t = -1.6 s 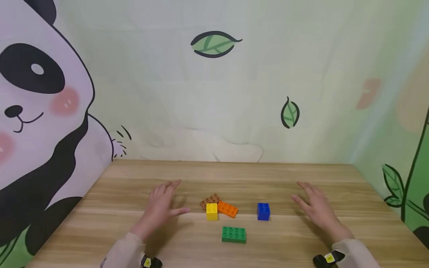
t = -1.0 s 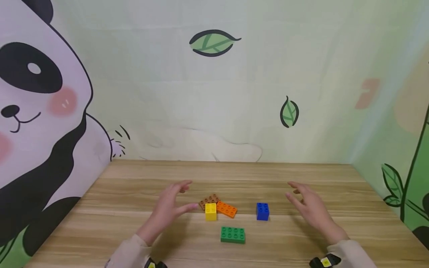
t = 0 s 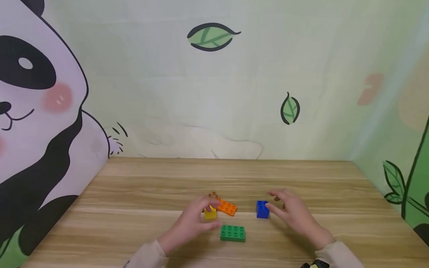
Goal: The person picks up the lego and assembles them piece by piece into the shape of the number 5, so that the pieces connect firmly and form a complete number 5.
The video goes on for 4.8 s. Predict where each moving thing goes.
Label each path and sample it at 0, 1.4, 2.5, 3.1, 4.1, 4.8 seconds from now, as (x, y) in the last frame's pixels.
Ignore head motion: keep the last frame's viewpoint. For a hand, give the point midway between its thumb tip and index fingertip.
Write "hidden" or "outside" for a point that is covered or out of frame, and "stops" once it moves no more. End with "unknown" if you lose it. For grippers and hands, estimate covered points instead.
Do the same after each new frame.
blue square lego brick: (263, 209) (263, 209) (264, 209) (256, 213) (244, 222) (240, 226)
left hand: (218, 208) (223, 225) stops
right hand: (260, 193) (258, 201) (259, 201) (252, 205) (240, 215) (236, 218)

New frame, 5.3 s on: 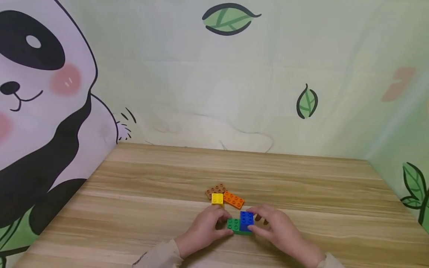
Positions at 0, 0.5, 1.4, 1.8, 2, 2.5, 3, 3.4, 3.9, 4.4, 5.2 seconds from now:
left hand: (228, 219) (229, 219) (228, 220) (228, 220) (229, 219) (229, 218) (229, 214) (224, 203) (210, 187) stops

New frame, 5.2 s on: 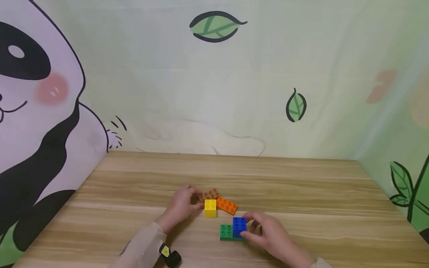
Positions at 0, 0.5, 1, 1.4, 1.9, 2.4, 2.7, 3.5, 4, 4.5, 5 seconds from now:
brown flat lego plate: (209, 196) (208, 194) (205, 187) (220, 191) (234, 216) (236, 221) (236, 221) (233, 221) stops
left hand: (202, 195) (200, 193) (198, 187) (210, 191) (223, 209) (225, 213) (226, 214) (229, 215) stops

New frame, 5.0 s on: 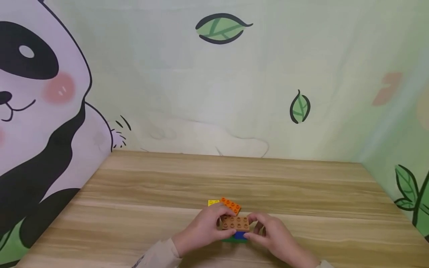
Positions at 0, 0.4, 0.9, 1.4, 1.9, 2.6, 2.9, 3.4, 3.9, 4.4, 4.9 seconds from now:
yellow square lego brick: (212, 203) (212, 203) (212, 203) (212, 203) (212, 203) (212, 203) (212, 203) (212, 203) (211, 204) (216, 200) (227, 195)
left hand: (232, 218) (230, 216) (227, 218) (224, 218) stops
right hand: (240, 221) (240, 220) (240, 220) (240, 221) (247, 213) (230, 195) (223, 197) (215, 200) (213, 200) (217, 194) (229, 188)

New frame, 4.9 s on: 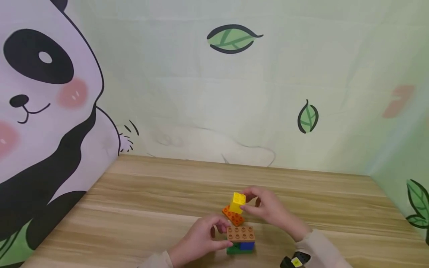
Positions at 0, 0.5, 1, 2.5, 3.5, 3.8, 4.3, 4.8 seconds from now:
yellow square lego brick: (237, 203) (242, 212) (239, 223) (236, 228) stops
right hand: (235, 196) (239, 204) (236, 213) (230, 218) stops

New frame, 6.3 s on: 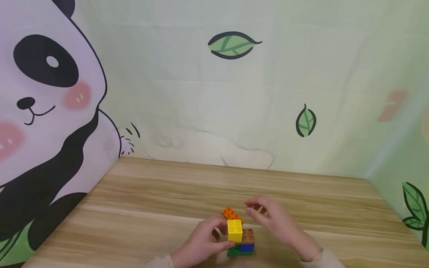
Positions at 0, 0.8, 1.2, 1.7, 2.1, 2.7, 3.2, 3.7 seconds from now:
orange flat lego plate: (232, 215) (232, 215) (232, 215) (232, 215) (232, 215) (240, 206) (244, 202) (249, 203)
right hand: (240, 202) (232, 207) (231, 212) (232, 212) (232, 213) (240, 205) (244, 202) (247, 201)

